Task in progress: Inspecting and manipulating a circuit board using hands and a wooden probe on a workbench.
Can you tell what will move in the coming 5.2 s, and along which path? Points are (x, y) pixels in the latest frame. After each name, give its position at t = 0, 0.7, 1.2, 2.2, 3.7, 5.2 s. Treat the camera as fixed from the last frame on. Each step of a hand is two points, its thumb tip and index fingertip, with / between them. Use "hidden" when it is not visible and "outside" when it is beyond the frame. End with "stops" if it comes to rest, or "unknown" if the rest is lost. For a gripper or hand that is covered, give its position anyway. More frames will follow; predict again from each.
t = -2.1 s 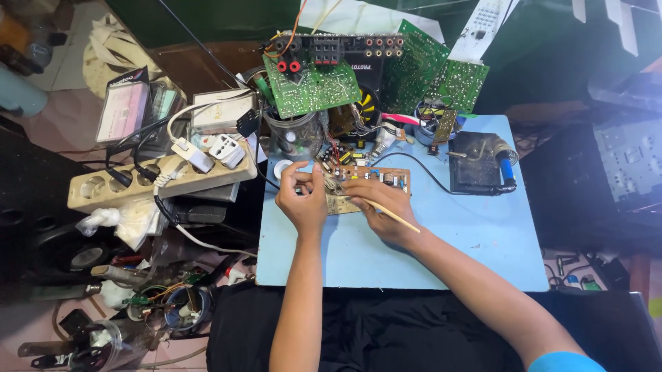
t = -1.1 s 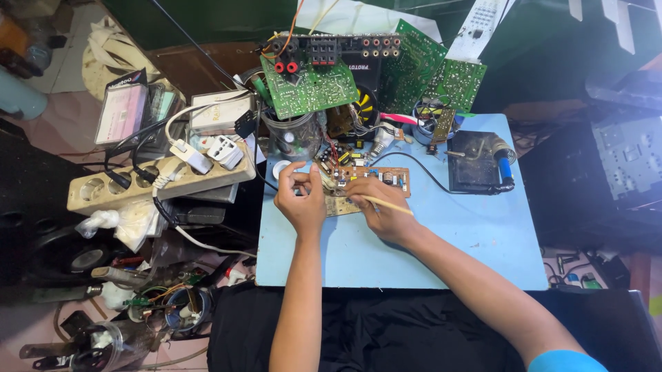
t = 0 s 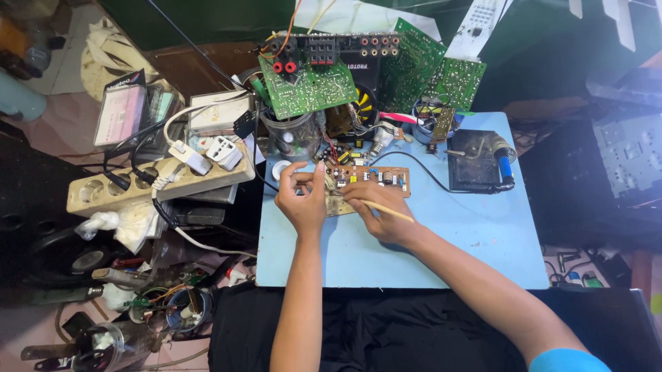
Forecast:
thin wooden-handled probe brush: (381, 208) (389, 223) (388, 223) (388, 218) (387, 220) (384, 226)
right hand: (350, 197)/(345, 201) (358, 204)/(353, 211) (358, 205)/(353, 213) (361, 203)/(357, 213) (361, 200)/(353, 209) (349, 204)/(346, 205)

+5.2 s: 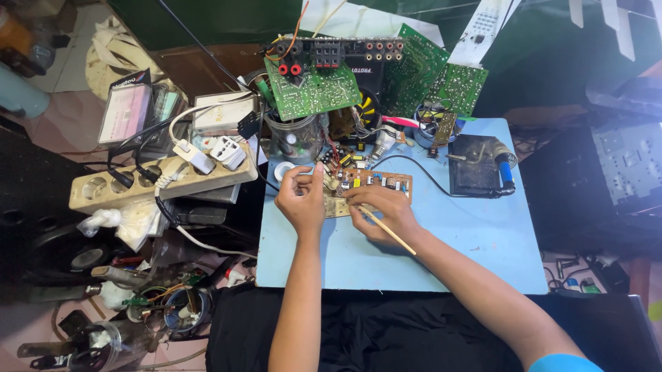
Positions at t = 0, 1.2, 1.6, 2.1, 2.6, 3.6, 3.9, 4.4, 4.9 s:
thin wooden-handled probe brush: (385, 228) (405, 171) (404, 171) (405, 170) (404, 170) (406, 180) (405, 181) (402, 180) (398, 169)
left hand: (320, 166)/(312, 172) (323, 169)/(317, 170) (323, 169)/(319, 170) (335, 175)/(327, 172) (337, 175)/(328, 171) (322, 171)/(324, 172) stops
right hand: (351, 206)/(347, 207) (374, 174)/(380, 170) (374, 175)/(379, 169) (373, 175)/(378, 169) (374, 174)/(380, 168) (375, 181)/(377, 177) (376, 183)/(378, 179) (375, 183)/(375, 178) (370, 180)/(376, 172)

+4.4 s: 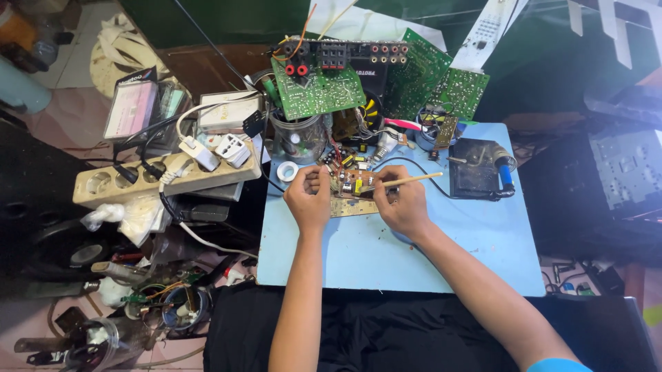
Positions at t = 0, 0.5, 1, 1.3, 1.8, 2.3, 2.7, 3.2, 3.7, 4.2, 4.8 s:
thin wooden-handled probe brush: (403, 181) (400, 169) (398, 168) (397, 170) (401, 169) (400, 168) (397, 172) (397, 171) (401, 169) stops
left hand: (322, 169)/(323, 171) (323, 168)/(323, 170) (321, 168)/(321, 171) (321, 168)/(323, 170) (320, 169)/(322, 171) (323, 169)/(325, 171) (323, 168)/(325, 171) (323, 169)/(325, 171) (323, 169)/(325, 172) (326, 169)/(326, 171) (340, 176)/(336, 169)

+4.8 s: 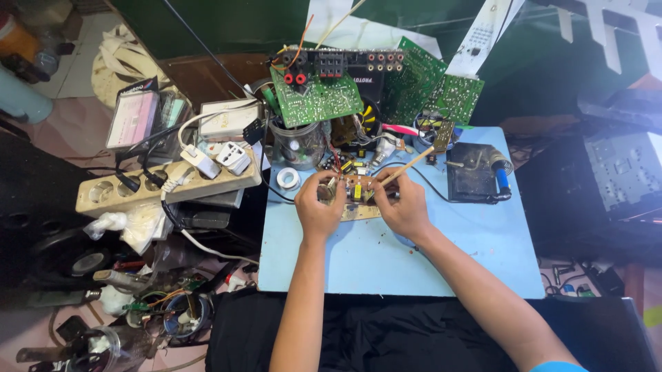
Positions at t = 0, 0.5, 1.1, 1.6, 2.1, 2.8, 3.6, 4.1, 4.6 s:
thin wooden-handled probe brush: (400, 170) (421, 164) (415, 169) (399, 183) (403, 179) (406, 187) (403, 178) (405, 178) (409, 178)
left hand: (340, 182)/(336, 175) (359, 202)/(352, 174) (353, 195)/(341, 174) (355, 195)/(343, 176) (357, 194)/(344, 175) (355, 194)/(349, 171) (360, 196)/(351, 169) (361, 197)/(349, 168) (361, 193)/(345, 167)
right hand: (377, 184)/(381, 180) (392, 172)/(396, 170) (383, 176)/(387, 174) (376, 184)/(375, 183) (381, 180)/(381, 176) (375, 183)/(375, 179) (383, 177)/(382, 174) stops

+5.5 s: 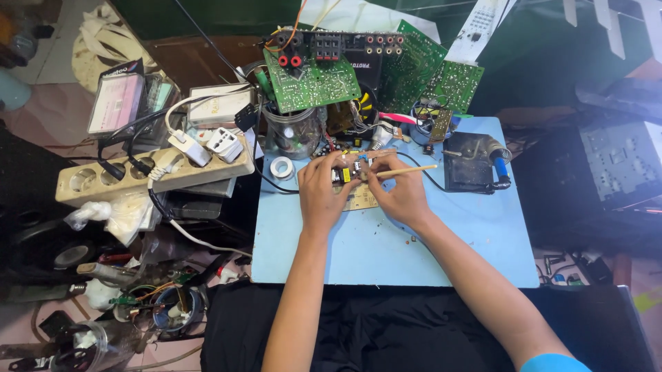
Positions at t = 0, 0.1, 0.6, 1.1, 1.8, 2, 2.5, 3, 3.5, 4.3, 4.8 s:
thin wooden-handled probe brush: (399, 172) (398, 173) (394, 172) (394, 172) (398, 170) (400, 165) (397, 169) (403, 173) (401, 172) (395, 188) (404, 168)

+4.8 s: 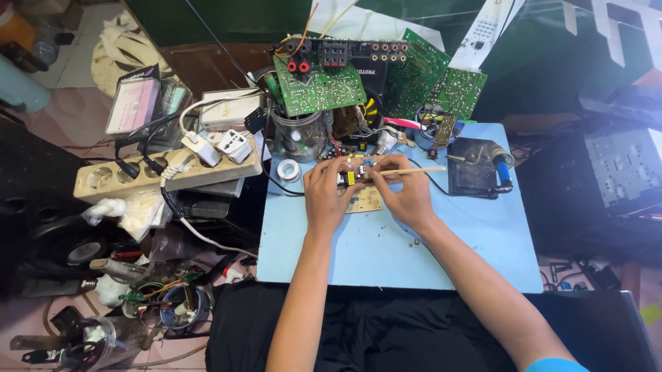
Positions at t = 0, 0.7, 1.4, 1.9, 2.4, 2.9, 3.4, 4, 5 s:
thin wooden-handled probe brush: (408, 172) (386, 175) (404, 168) (409, 170) (404, 170) (399, 176) (396, 176) (406, 170) (417, 165)
right hand: (371, 173)/(377, 166) (364, 181)/(369, 174) (374, 173)/(379, 168) (378, 167)/(379, 165) (375, 170)/(377, 166) (379, 173)/(378, 167) (378, 176)/(377, 167) (379, 174)/(381, 163) (381, 169)/(390, 168)

